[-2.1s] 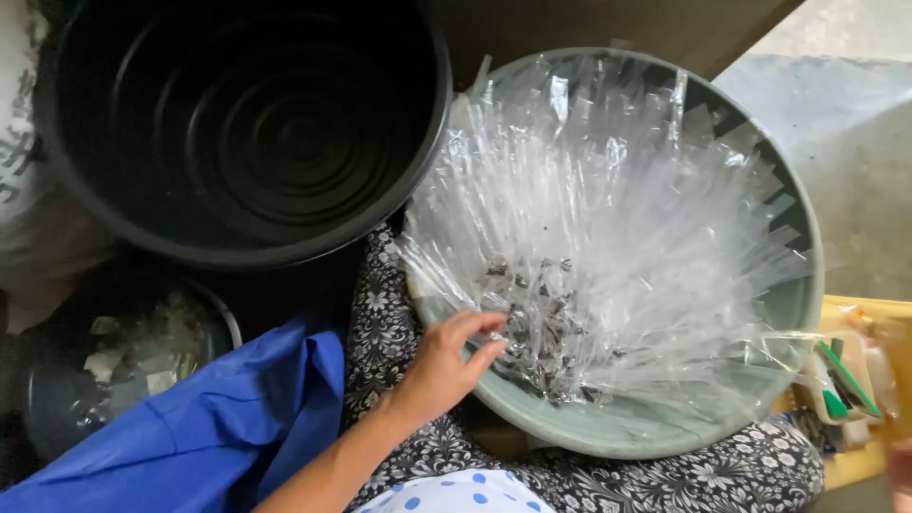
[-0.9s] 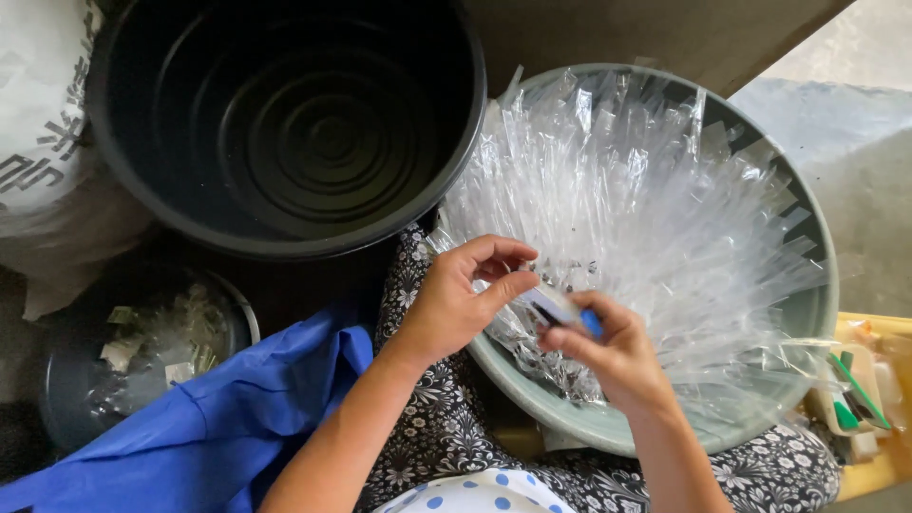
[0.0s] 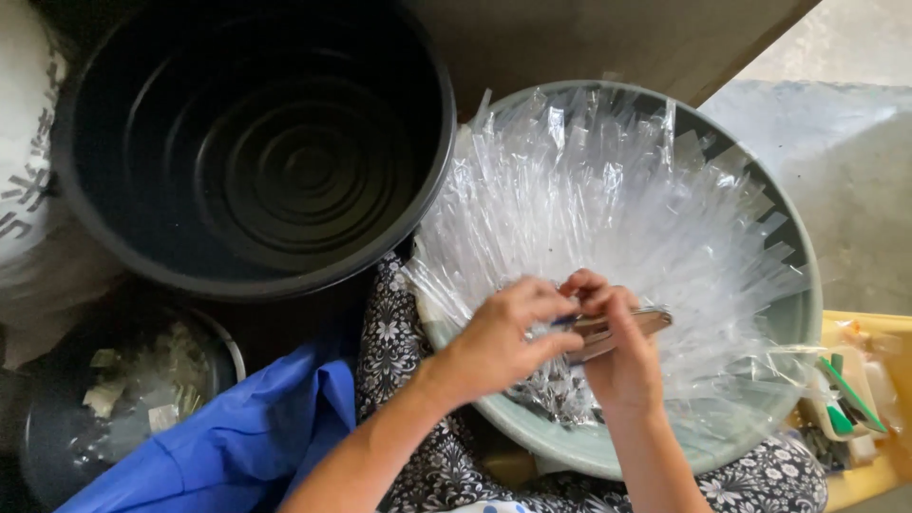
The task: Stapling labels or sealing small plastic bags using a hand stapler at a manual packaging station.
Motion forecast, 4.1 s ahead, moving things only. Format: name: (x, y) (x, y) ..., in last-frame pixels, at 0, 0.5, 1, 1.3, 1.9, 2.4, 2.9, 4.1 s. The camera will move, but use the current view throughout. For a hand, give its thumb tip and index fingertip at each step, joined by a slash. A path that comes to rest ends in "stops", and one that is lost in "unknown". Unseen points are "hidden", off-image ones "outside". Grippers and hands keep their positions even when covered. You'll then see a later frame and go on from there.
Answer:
metal hand stapler with blue tips: (616, 329) (570, 181) (733, 196) (736, 189) (701, 223) (716, 251) (888, 291) (709, 246)
bundle of small clear plastic bags: hidden hidden (556, 117) (649, 174) (611, 227) (628, 272) (726, 230) (636, 248)
left hand: (572, 330)/(577, 299) (535, 201)/(505, 201) (574, 116)/(587, 98) (622, 183)/(640, 144) (597, 250)/(626, 187) (629, 321)/(647, 287) (581, 204)/(545, 176) (631, 268)/(632, 288)
right hand: (626, 299)/(600, 315) (555, 190)/(567, 190) (679, 176)/(680, 164) (690, 153)/(690, 129) (625, 212)/(639, 195) (658, 251)/(663, 232) (795, 267)/(813, 260) (634, 231)/(656, 223)

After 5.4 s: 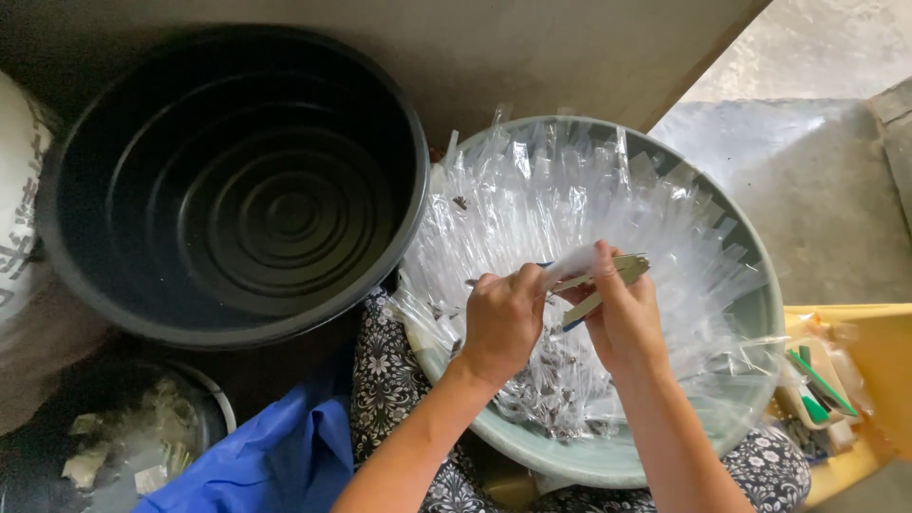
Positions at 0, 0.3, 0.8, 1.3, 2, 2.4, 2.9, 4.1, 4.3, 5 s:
metal hand stapler with blue tips: (604, 285) (616, 273) (618, 242) (485, 301) (597, 283) (626, 290) (612, 259) (569, 276) (567, 280) (741, 279)
bundle of small clear plastic bags: (553, 274) (552, 303) (402, 322) (254, 216) (252, 233) stops
bundle of small clear plastic bags: hidden hidden hidden hidden hidden (481, 234) (525, 262) (505, 276) (505, 277) (610, 297)
left hand: (551, 276)/(544, 285) (561, 306)/(549, 311) (421, 312)/(425, 319) (300, 254)/(260, 229) (498, 264)/(467, 267) (495, 224)/(504, 216) (545, 250)/(539, 238) (478, 206)/(521, 188) (481, 211)/(524, 177) (545, 351)/(541, 342)
right hand: (610, 244)/(591, 261) (636, 220)/(603, 263) (625, 193)/(618, 224) (485, 307)/(483, 298) (563, 266)/(559, 261) (585, 271)/(582, 266) (566, 244)/(566, 232) (517, 292)/(533, 237) (513, 296)/(524, 243) (695, 263)/(708, 247)

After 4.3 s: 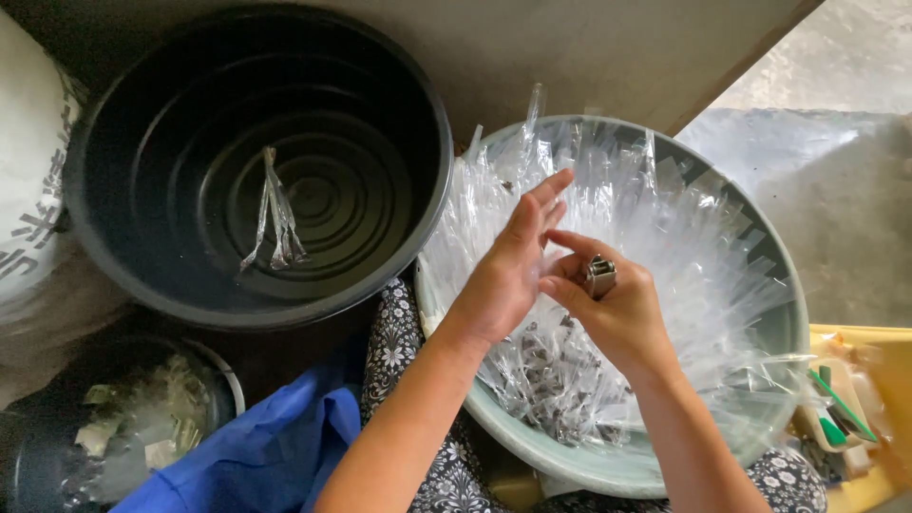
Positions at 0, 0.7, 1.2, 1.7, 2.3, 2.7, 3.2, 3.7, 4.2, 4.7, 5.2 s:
metal hand stapler with blue tips: (598, 276) (778, 288) (710, 287) (647, 260) (614, 263) (711, 240) (632, 292) (701, 302) (709, 274) (674, 267) (843, 287)
bundle of small clear plastic bags: (549, 264) (643, 300) (622, 289) (585, 273) (567, 294) (467, 332) (305, 221) (314, 217) stops
bundle of small clear plastic bags: hidden hidden hidden hidden hidden hidden hidden hidden (575, 256) (600, 281) (685, 264)
left hand: (525, 197)/(566, 169) (563, 348)/(559, 339) (505, 226)/(511, 223) (582, 279)/(585, 302) (581, 303)/(566, 320) (463, 331)/(475, 312) (314, 224)/(286, 207) (503, 246)/(493, 252) (582, 238)/(595, 236) (583, 267)/(604, 297) (507, 275)/(494, 251)
right hand: (542, 288)/(556, 237) (731, 268)/(746, 254) (655, 278)/(661, 252) (592, 252)/(601, 242) (630, 205)/(605, 245) (739, 197)/(714, 224) (611, 291)/(621, 286) (661, 281)/(663, 271) (654, 254)/(662, 210) (619, 270)/(615, 237) (767, 271)/(778, 264)

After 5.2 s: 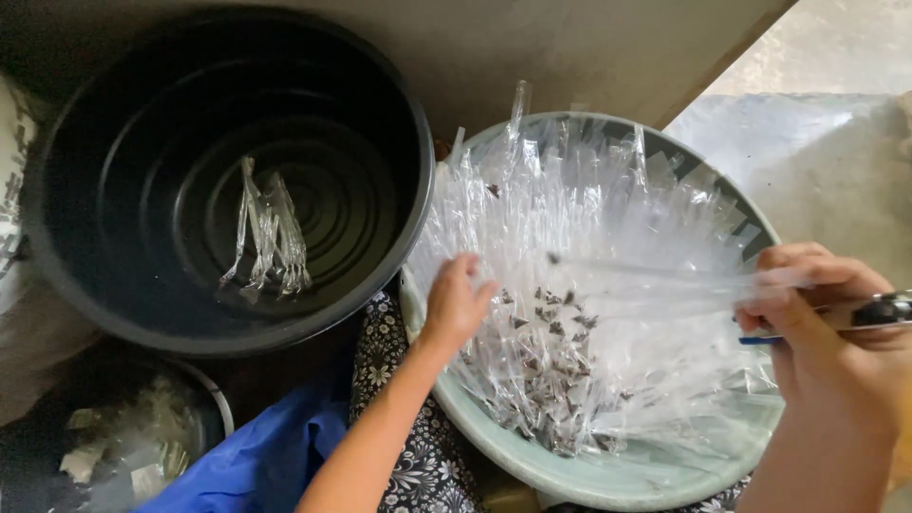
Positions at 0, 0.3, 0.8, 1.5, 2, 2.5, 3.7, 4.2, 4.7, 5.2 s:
metal hand stapler with blue tips: (848, 315) (776, 303) (664, 282) (687, 293) (628, 294) (661, 260) (615, 324) (572, 331) (495, 335) (493, 304)
bundle of small clear plastic bags: (677, 285) (666, 278) (599, 275) (573, 304) (563, 281) (576, 362) (536, 381) (568, 399) (489, 389) (501, 403)
left hand: (494, 287)/(480, 262) (486, 234)/(471, 232) (561, 255)/(540, 251) (569, 355)/(587, 280) (574, 284)/(574, 318) (590, 368)/(592, 386) (586, 349)/(594, 328) (572, 331)/(584, 328) (500, 322)/(513, 305) (489, 284)/(502, 340)
right hand: (765, 294)/(777, 288) (706, 295)/(719, 279) (603, 282)/(605, 236) (614, 296)/(620, 281) (615, 254)/(615, 229) (663, 214)/(650, 261) (588, 320)/(597, 308) (644, 396)/(641, 368) (790, 434)/(795, 439) (812, 430)/(815, 430)

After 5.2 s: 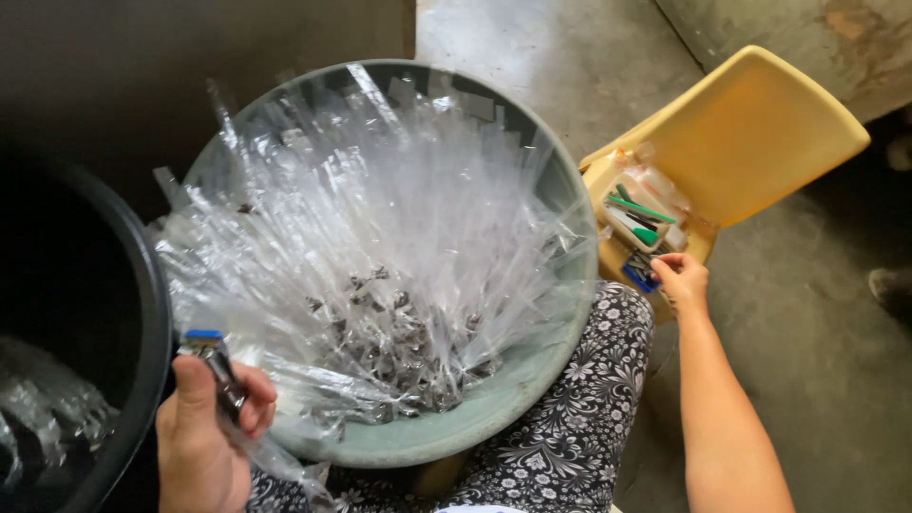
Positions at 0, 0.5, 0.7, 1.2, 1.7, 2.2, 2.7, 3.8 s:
metal hand stapler with blue tips: (217, 373) (298, 340) (361, 348) (356, 416) (350, 428) (333, 353) (407, 365) (347, 344)
bundle of small clear plastic bags: (278, 463) (297, 475) (331, 483) outside outside (315, 495) outside (285, 407)
strip of staples: (653, 258) (639, 223) (497, 280) (356, 418) hidden hidden hidden hidden
left hand: (181, 364)/(264, 393) (291, 366)/(327, 400) (350, 388)/(385, 375) (352, 440)/(361, 456) (356, 443)/(376, 443) (294, 399)/(319, 362) (277, 452)/(270, 405) (283, 402)/(320, 435)
right hand: (657, 261)/(660, 259) (649, 226)/(650, 213) (518, 299)/(512, 278) (374, 419)/(354, 414) (383, 442)/(352, 427) (376, 429)/(360, 410) (430, 339)/(380, 327) (289, 356)/(299, 320)

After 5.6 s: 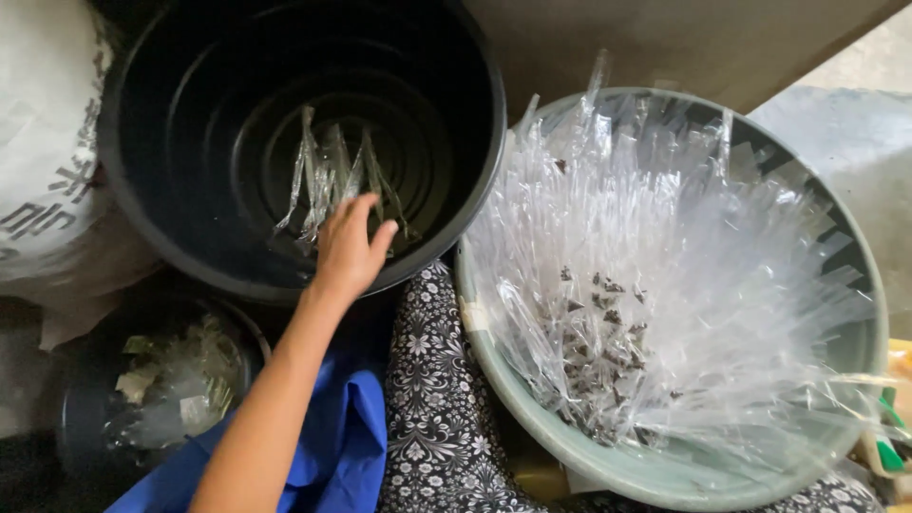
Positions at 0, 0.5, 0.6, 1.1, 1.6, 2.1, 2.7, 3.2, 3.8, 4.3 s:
metal hand stapler with blue tips: hidden hidden hidden outside (592, 400) (574, 421) (556, 437) (593, 449) outside outside
pale green basin of clear plastic bags: (671, 298) (671, 298) (671, 298) (671, 298) (694, 263) (695, 273) (668, 270) (671, 282) (607, 366) (602, 363)
left hand: (394, 227)/(377, 201) (436, 272)/(423, 246) (438, 266)/(423, 244) (426, 247)/(413, 237) (419, 238)/(404, 228) (517, 459)/(512, 453) (491, 419)/(490, 399) (490, 366)/(486, 362) outside outside

